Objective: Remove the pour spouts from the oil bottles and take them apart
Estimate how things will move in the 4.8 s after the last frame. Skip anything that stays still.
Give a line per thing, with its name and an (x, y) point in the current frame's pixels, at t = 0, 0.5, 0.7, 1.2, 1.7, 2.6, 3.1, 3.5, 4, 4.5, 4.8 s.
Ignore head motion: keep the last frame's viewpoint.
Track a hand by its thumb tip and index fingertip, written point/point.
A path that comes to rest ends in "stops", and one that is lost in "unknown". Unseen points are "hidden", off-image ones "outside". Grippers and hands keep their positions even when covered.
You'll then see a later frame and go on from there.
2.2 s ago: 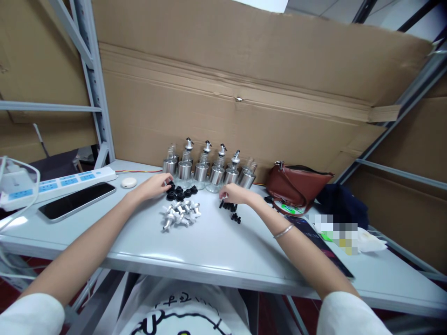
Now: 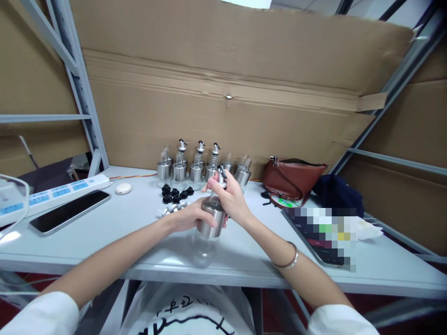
glass oil bottle with steel sleeve: (210, 222) (208, 228) (211, 227) (211, 229) (213, 228) (230, 173) (227, 177) stops
silver and white pour spout: (221, 179) (227, 184) (224, 180) (220, 189) (246, 185) (244, 155) (234, 162) (224, 187) (215, 208) (216, 219) (215, 220)
black spout lever cap: (223, 172) (231, 180) (227, 174) (225, 187) (249, 176) (243, 152) (233, 160) (222, 183) (216, 200) (216, 210) (214, 211)
left hand: (217, 228)/(225, 215) (206, 233)/(221, 227) (214, 237)/(226, 223) (216, 247)/(226, 232) (217, 246)/(227, 221) (228, 242)/(235, 232) (228, 243)/(235, 232) (227, 235)/(232, 220) (224, 224)/(223, 235) (218, 237)/(206, 233) (218, 234)/(203, 234)
right hand: (209, 179)/(215, 183) (215, 187)/(220, 187) (217, 180)/(217, 187) (216, 188)/(211, 196) (238, 178)/(240, 186) (236, 154)/(239, 155) (229, 163)/(233, 160) (216, 185)/(223, 191) (209, 204)/(210, 201) (213, 222)/(205, 203) (212, 225)/(207, 208)

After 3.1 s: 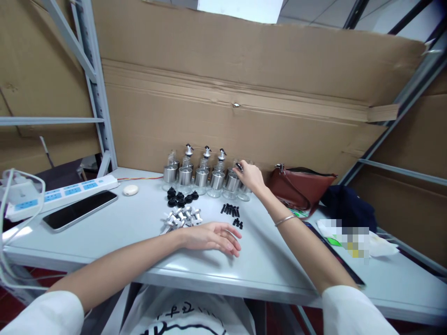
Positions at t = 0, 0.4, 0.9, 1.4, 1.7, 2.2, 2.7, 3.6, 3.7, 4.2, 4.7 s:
silver and white pour spout: (240, 168) (231, 193) (221, 213) (222, 225) (221, 226) (223, 232) (221, 234) (220, 229) (220, 229) (222, 231) (221, 236)
black spout lever cap: (240, 166) (229, 189) (222, 206) (223, 216) (221, 217) (221, 224) (219, 226) (217, 219) (217, 219) (220, 222) (220, 226)
left hand: (234, 251)/(240, 239) (233, 242)/(238, 227) (230, 231)/(229, 242) (224, 243)/(211, 238) (224, 241)/(209, 239) (226, 242)/(211, 248) (224, 259)/(211, 250) (227, 241)/(211, 244) (227, 241)/(210, 243) (231, 250)/(213, 248) (218, 259)/(212, 246)
right hand: (235, 169)/(239, 166) (223, 191)/(229, 197) (215, 209)/(216, 206) (219, 228)/(212, 208) (218, 231)/(213, 214) (225, 239)/(219, 220) (221, 240)/(216, 220) (218, 229)/(214, 220) (219, 228)/(214, 221) (220, 238)/(218, 220) (219, 242)/(221, 225)

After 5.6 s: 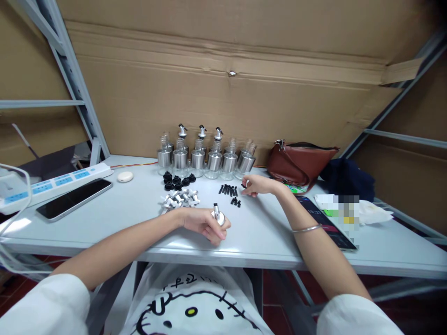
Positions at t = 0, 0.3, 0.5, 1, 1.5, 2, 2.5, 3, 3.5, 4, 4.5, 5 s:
silver and white pour spout: (218, 215) (219, 214) (220, 213) (220, 213) (220, 214) (220, 213) (220, 214) (219, 208) (209, 189) (221, 183) (218, 178) (221, 179)
black spout lever cap: (244, 185) (244, 188) (243, 187) (237, 190) (236, 193) hidden hidden hidden hidden hidden hidden hidden
black spout stopper: hidden hidden hidden hidden hidden hidden hidden hidden (205, 192) (215, 185) (212, 178) (210, 176)
small black spout plug: (215, 205) (216, 203) (218, 202) (218, 203) (217, 203) (216, 203) (217, 204) (216, 199) hidden hidden hidden (230, 178)
left hand: (226, 241)/(212, 227) (228, 238)/(213, 228) (228, 237)/(214, 228) (228, 237)/(214, 229) (229, 238)/(215, 230) (229, 237)/(215, 229) (230, 238)/(215, 229) (229, 230)/(214, 221) (222, 203)/(211, 201) (219, 191)/(209, 188) (215, 183)/(204, 183) (211, 170)/(200, 182)
right hand: (244, 194)/(244, 189) (245, 194)/(245, 193) (246, 189)/(244, 191) (240, 189)/(235, 187) (231, 188)/(231, 188) (226, 185)/(227, 184) (222, 185)/(223, 184) (226, 179)/(227, 181) (210, 191)/(219, 194) (218, 173)/(229, 191) (216, 170)/(223, 187) (219, 178)/(221, 186)

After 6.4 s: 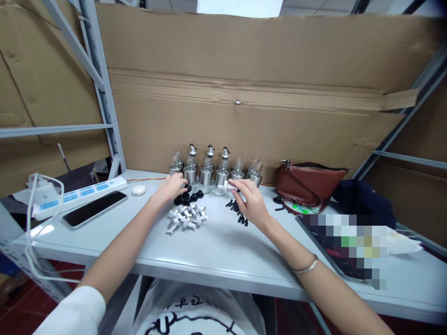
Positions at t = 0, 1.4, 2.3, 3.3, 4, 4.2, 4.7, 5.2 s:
silver and white pour spout: (226, 187) (224, 193) (218, 200) (220, 194) (212, 189) (213, 187) (214, 188) (216, 190)
small black spout plug: hidden hidden (227, 195) (230, 194) (234, 192) (243, 210) (245, 216) (239, 219)
left hand: (186, 188)/(186, 186) (185, 189)/(185, 187) (223, 209)/(213, 204) (220, 200)/(217, 193) (212, 192)/(212, 187) stops
right hand: (234, 191)/(228, 182) (231, 192)/(227, 189) (225, 197)/(225, 196) (230, 192)/(235, 203) (236, 194)/(232, 194) (244, 210)/(246, 208) (250, 220)/(244, 217) (248, 229)/(235, 218)

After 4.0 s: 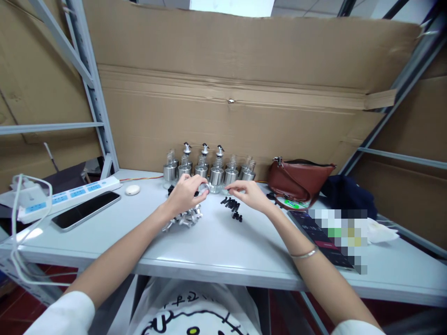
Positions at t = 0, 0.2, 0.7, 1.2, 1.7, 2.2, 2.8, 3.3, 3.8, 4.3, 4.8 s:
silver and white pour spout: (206, 187) (208, 185) (208, 186) (211, 188) (211, 188) (211, 189) (211, 189) (210, 189) (209, 190) (210, 189) (215, 192)
small black spout plug: (228, 190) (237, 207) (239, 213) (234, 216) (236, 218) stops
left hand: (206, 190)/(206, 185) (206, 191)/(205, 186) (207, 190)/(207, 185) (208, 192)/(208, 187) (208, 192)/(208, 188) (208, 192)/(208, 187) (208, 193)/(208, 188) (208, 193)/(208, 188) (207, 193)/(208, 188) (207, 192)/(208, 187) (211, 197)/(213, 191)
right hand: (231, 192)/(226, 192) (238, 207)/(240, 205) (244, 216)/(238, 214) (242, 226)/(229, 215) (240, 228)/(236, 223) (234, 208)/(229, 211) (226, 202)/(221, 201) (233, 208)/(235, 207) (234, 211)/(240, 217) (239, 213)/(244, 215) (220, 194)/(220, 194)

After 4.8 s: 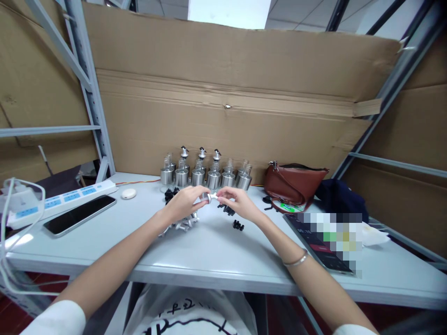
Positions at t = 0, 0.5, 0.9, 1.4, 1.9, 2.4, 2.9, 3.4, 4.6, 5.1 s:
silver and white pour spout: (212, 196) (212, 193) (213, 191) (212, 195) (207, 201) (200, 219) hidden hidden hidden hidden
glass oil bottle with steel sleeve: (213, 179) (213, 179) (213, 179) (213, 179) (213, 179) (213, 179) (213, 179) (213, 179) (212, 169) (211, 199)
left hand: (208, 201)/(210, 195) (209, 198)/(203, 196) (206, 195)/(205, 196) (207, 197)/(203, 199) (202, 197)/(202, 200) (198, 208)/(197, 215) (206, 218)/(206, 217) (206, 219)/(203, 218) (212, 195)/(194, 167) (223, 220)/(218, 202)
right hand: (217, 198)/(217, 198) (217, 195)/(221, 194) (219, 193)/(222, 192) (219, 196)/(219, 197) (217, 202)/(215, 206) (217, 204)/(216, 208) (216, 205)/(215, 209) (226, 169)/(223, 169) (237, 118)/(230, 126) (209, 147)/(215, 162)

